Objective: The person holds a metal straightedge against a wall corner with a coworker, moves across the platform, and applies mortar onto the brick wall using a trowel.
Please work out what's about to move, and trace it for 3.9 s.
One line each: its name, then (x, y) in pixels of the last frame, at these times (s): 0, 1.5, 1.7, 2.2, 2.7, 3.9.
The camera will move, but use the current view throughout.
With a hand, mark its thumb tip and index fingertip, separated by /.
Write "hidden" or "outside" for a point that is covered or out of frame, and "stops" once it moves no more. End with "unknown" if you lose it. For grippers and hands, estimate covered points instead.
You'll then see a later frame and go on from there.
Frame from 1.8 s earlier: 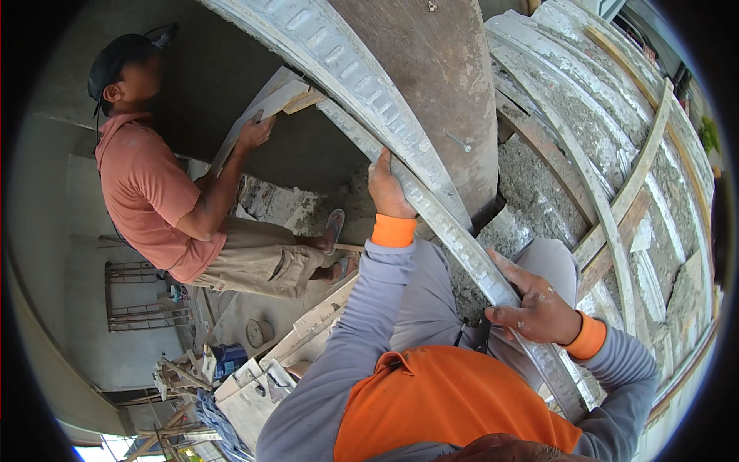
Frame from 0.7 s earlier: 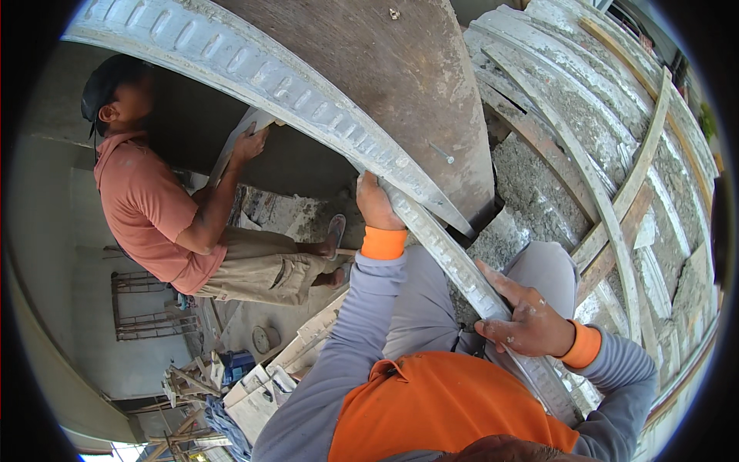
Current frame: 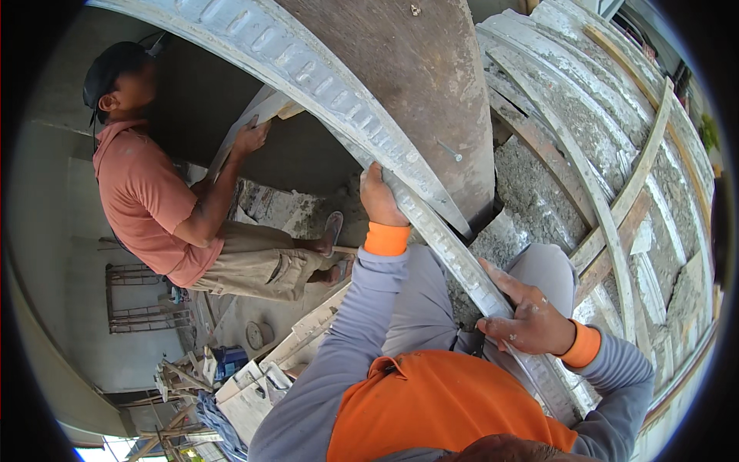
long metal straightedge: (448, 247) (444, 235) (440, 223) (442, 214) (425, 220) (428, 210)
left hand: (377, 164)/(388, 153) (379, 152)/(387, 157) (383, 150)/(389, 157) (392, 150)/(397, 155) (399, 191)/(392, 192) (314, 120)/(300, 120)
right hand: (490, 326)/(483, 266) (485, 319)/(481, 261) (487, 320)/(486, 261) (487, 308)/(489, 263) (500, 318)/(502, 276) (539, 305)/(532, 261)

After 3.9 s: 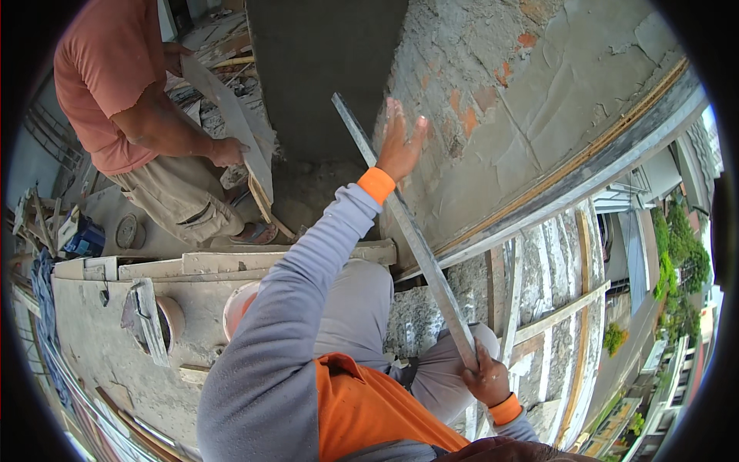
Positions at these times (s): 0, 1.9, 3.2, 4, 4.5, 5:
long metal straightedge: (423, 254) (409, 277) (400, 282) (399, 291) (397, 292) (404, 304)
right hand: (468, 371)/(481, 339) (453, 371)/(464, 340) (455, 371)/(462, 344) (453, 376)/(457, 347) (464, 405)/(462, 374) (510, 433)/(507, 397)

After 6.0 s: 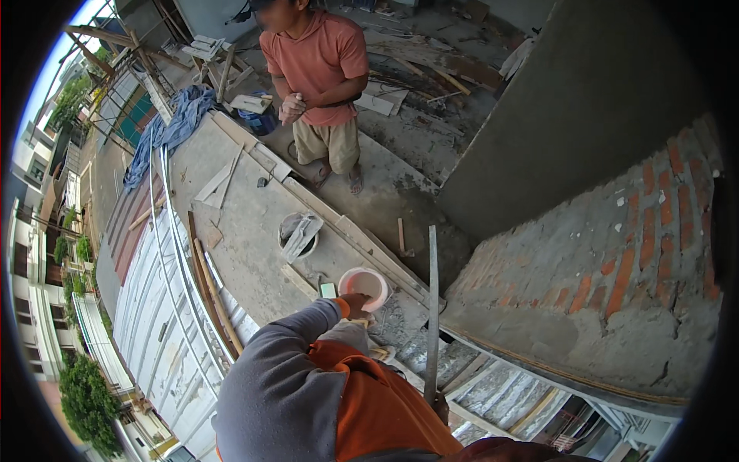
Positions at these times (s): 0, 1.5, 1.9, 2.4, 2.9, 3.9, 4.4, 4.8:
long metal straightedge: (433, 335) (421, 341) (423, 354) (429, 348) (425, 344) (423, 335) (414, 342) (416, 339)
left hand: (369, 315)/(370, 296) (346, 313)/(346, 297) (331, 311)/(329, 295) (318, 304)/(314, 288) (305, 304)/(301, 290) (297, 325)/(294, 308) (302, 326)/(300, 310) (305, 328)/(303, 312)
right hand: (419, 403)/(434, 395) (411, 398)/(423, 393) (417, 403)/(426, 400) (420, 392)/(430, 390) (417, 387)/(428, 383) (402, 368)/(414, 364) (382, 385)/(395, 379) (380, 396)/(392, 392)

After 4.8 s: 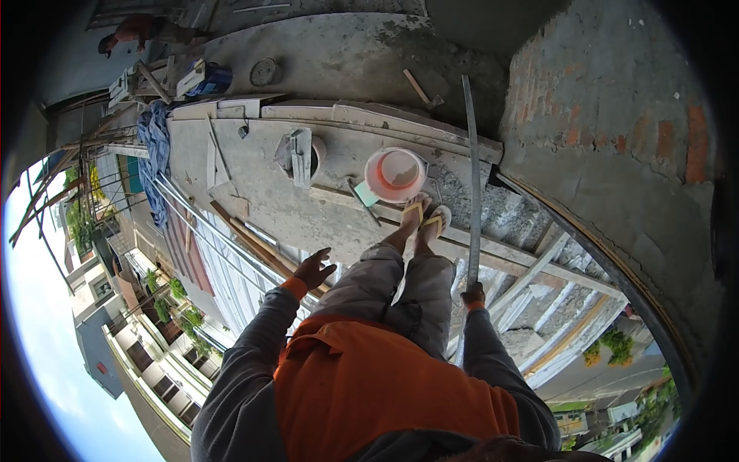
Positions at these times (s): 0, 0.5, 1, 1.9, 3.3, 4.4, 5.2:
long metal straightedge: (475, 219) (471, 208) (453, 146) stops
left hand: (335, 268)/(328, 248) (334, 266)/(328, 246) (341, 260)/(335, 240) (337, 260)/(328, 243) (315, 263)/(302, 250) (301, 230)/(293, 220) (286, 199)/(280, 193)
right hand: (462, 293)/(475, 282) (466, 301)/(472, 294) (461, 331)/(474, 326) (637, 284)/(667, 299) (636, 251)/(663, 282) (656, 250)/(665, 291) (548, 111)/(588, 122)

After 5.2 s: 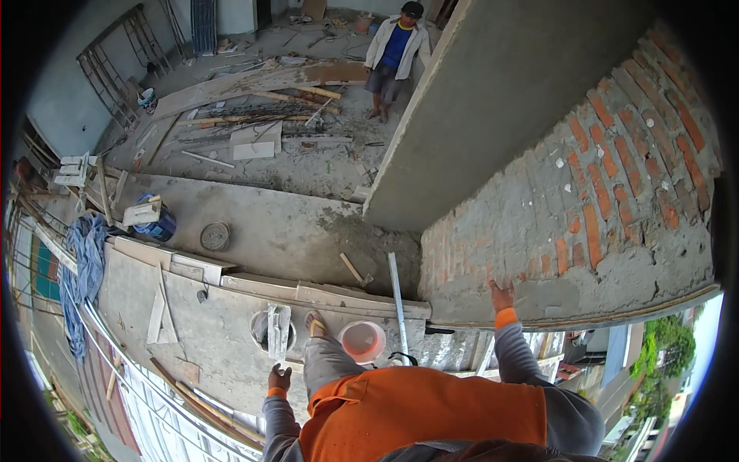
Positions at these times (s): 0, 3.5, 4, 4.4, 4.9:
left hand: (291, 368)/(278, 363) (259, 221)/(249, 220) (251, 265)/(247, 273) (204, 268)/(204, 277) (251, 232)/(257, 240)

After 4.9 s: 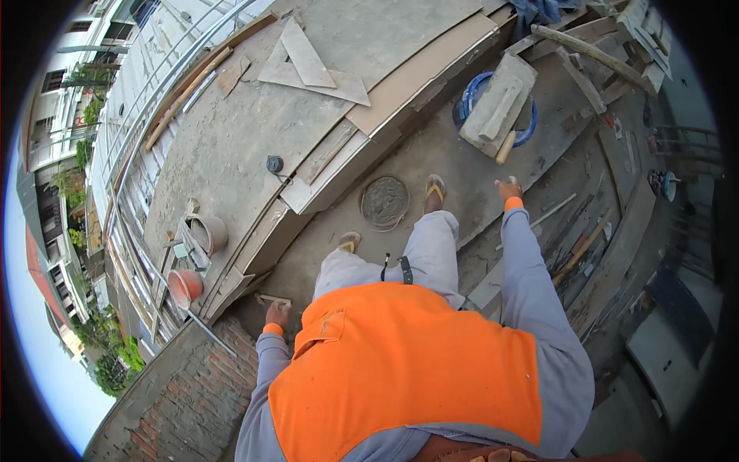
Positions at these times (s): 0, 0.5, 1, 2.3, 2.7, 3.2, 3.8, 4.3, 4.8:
wooden-handled pointed trowel: (507, 142) (513, 139) (542, 154) (389, 193) (381, 199) (390, 194) (398, 191) (402, 190) (393, 197)
left hand: (288, 302)/(280, 298) (342, 323)/(333, 323) (351, 328)/(343, 326) (434, 367)/(433, 367) (438, 368)/(439, 369) (425, 365)/(422, 365) (435, 370)/(435, 370) (424, 370)/(423, 370) (423, 365)/(423, 365)
right hand: (499, 181)/(512, 178) (500, 147)/(509, 149) (521, 184)/(532, 185) (413, 192)/(413, 180) (401, 203)/(400, 197) (406, 203)/(405, 192) (418, 197)/(418, 187) (431, 201)/(426, 188) (417, 204)/(420, 192)

